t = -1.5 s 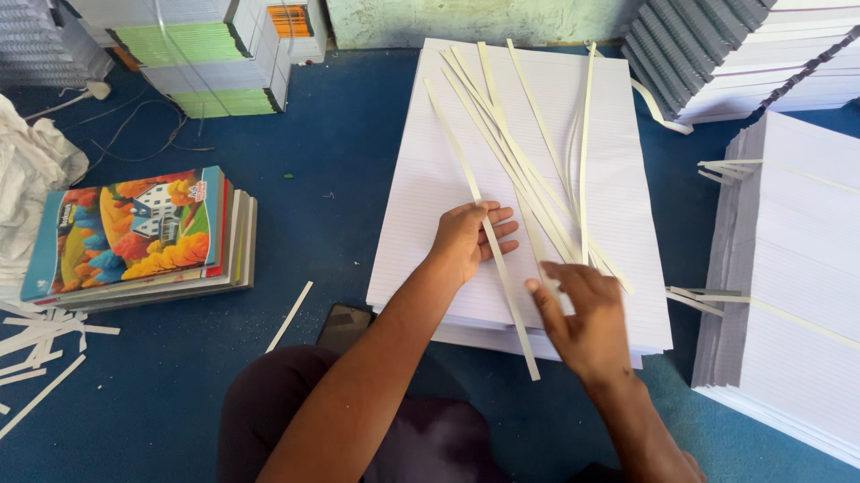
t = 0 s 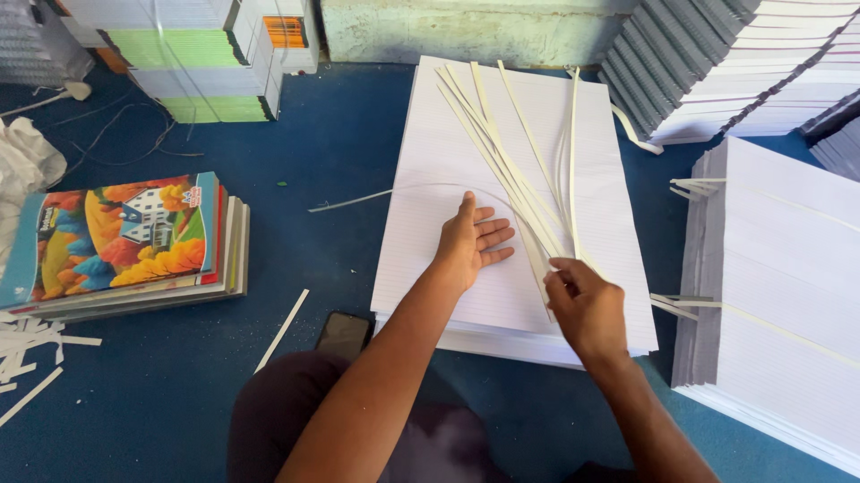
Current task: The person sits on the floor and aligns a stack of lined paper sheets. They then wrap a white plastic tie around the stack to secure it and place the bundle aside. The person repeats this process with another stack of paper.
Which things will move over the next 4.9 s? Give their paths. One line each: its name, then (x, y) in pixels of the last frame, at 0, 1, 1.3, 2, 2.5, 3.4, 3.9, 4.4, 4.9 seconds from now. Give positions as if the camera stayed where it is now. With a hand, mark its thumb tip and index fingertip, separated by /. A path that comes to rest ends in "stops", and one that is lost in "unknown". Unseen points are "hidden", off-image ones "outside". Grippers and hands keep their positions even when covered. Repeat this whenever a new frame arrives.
bunch of white strips: (524, 185) (524, 185) (531, 196) (537, 202) (534, 196) (503, 211) stops
single white strip: (450, 185) (542, 206) hidden hidden hidden hidden hidden hidden hidden
left hand: (468, 194)/(492, 213) (480, 201)/(495, 216) (492, 207)/(497, 213) (499, 210)/(506, 215) (513, 216)/(518, 223) (529, 220)/(532, 231) (517, 220)/(523, 225) (514, 216)/(519, 221) (514, 207)/(518, 217)
right hand: (548, 276)/(553, 261) (546, 253)/(592, 241) (527, 269)/(575, 250) (559, 263)/(577, 252) (558, 260)/(576, 244) (527, 283)/(526, 236) (569, 266)/(559, 273) (577, 299)/(562, 305) (582, 314)/(550, 318)

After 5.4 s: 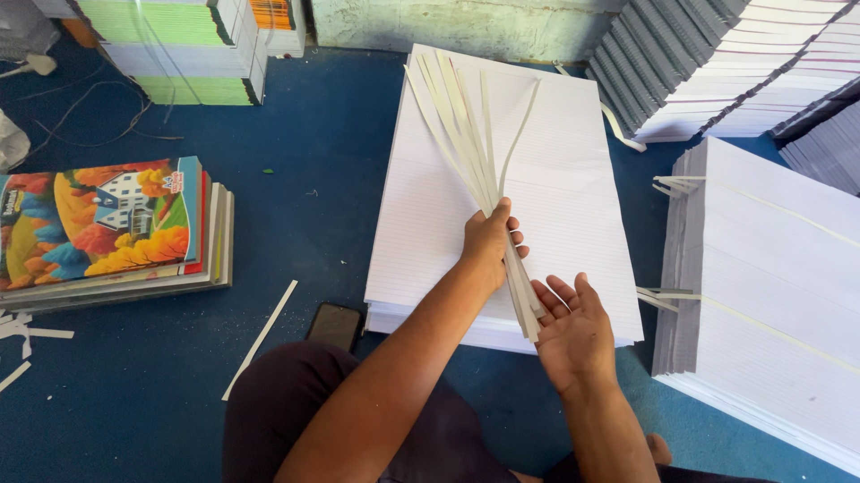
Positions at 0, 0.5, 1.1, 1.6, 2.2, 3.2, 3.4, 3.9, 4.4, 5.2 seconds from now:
bunch of white strips: (492, 201) (487, 197) (484, 196) (479, 192) (463, 183) (427, 168) (408, 168) (343, 168) (307, 202) (301, 214)
left hand: (507, 200)/(511, 215) (500, 193)/(509, 209) (497, 194)/(507, 208) (489, 200)/(502, 212) (484, 200)/(471, 214) (430, 180)/(413, 193) (410, 178)/(395, 182) (347, 176)/(332, 176) (309, 214)/(295, 215) (302, 235)/(287, 244)
right hand: (585, 280)/(551, 280) (574, 279)/(550, 273) (567, 260)/(549, 257) (507, 269)/(503, 279) (498, 264)/(491, 283) (494, 260)/(489, 287) stops

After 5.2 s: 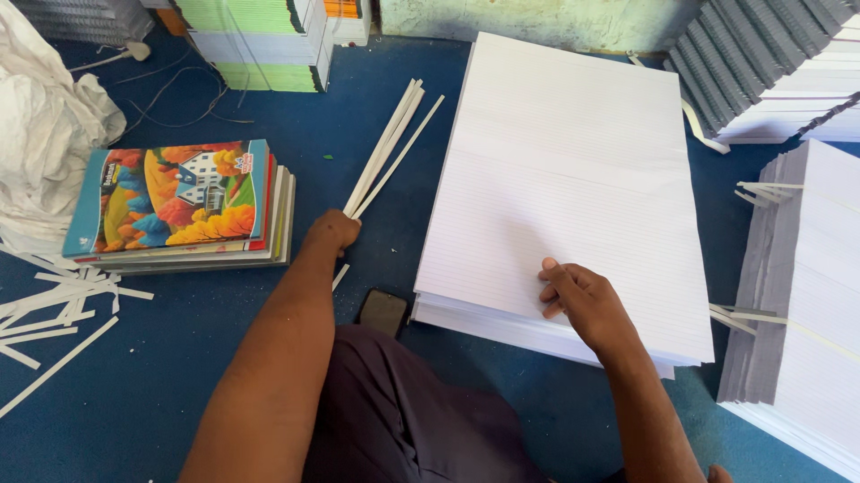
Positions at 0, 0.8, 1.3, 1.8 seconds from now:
bunch of white strips: (357, 201) (358, 206) (380, 164) (380, 164)
left hand: (357, 221)/(343, 229) (353, 233)/(343, 231) (406, 176)/(382, 156) (509, 209)/(505, 193)

